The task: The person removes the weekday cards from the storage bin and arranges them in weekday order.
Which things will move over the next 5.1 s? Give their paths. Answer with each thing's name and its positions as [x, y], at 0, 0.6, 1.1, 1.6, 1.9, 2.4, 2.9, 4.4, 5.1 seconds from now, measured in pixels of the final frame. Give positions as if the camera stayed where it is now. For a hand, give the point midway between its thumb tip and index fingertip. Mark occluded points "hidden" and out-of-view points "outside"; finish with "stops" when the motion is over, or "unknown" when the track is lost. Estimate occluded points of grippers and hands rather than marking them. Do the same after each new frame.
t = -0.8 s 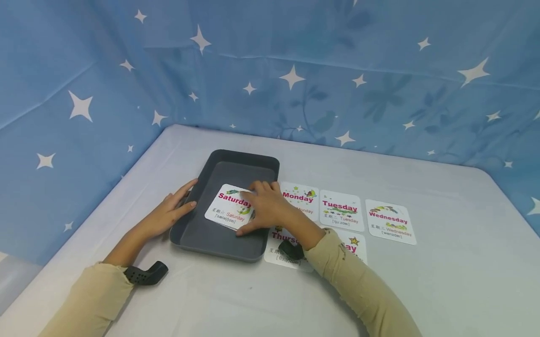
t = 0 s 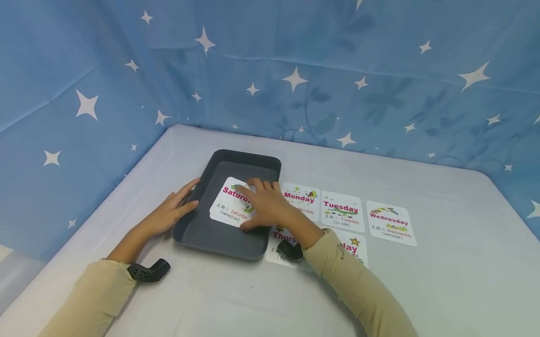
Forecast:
white Saturday flashcard: [235, 202] [238, 204] [238, 203] [251, 197] [256, 205] [289, 218] [320, 237] [395, 261] [397, 264]
right hand: [241, 208] [241, 208] [242, 206] [258, 207] [266, 216] [300, 230] [331, 246] [404, 273] [402, 273]

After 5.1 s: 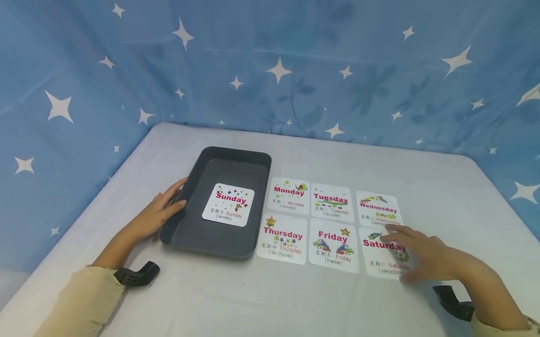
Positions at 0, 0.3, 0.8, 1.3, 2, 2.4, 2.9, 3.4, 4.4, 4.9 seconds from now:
right hand: [393, 261] [393, 261] [390, 253] [354, 229] [285, 187] [249, 188] [234, 203] [232, 205] stops

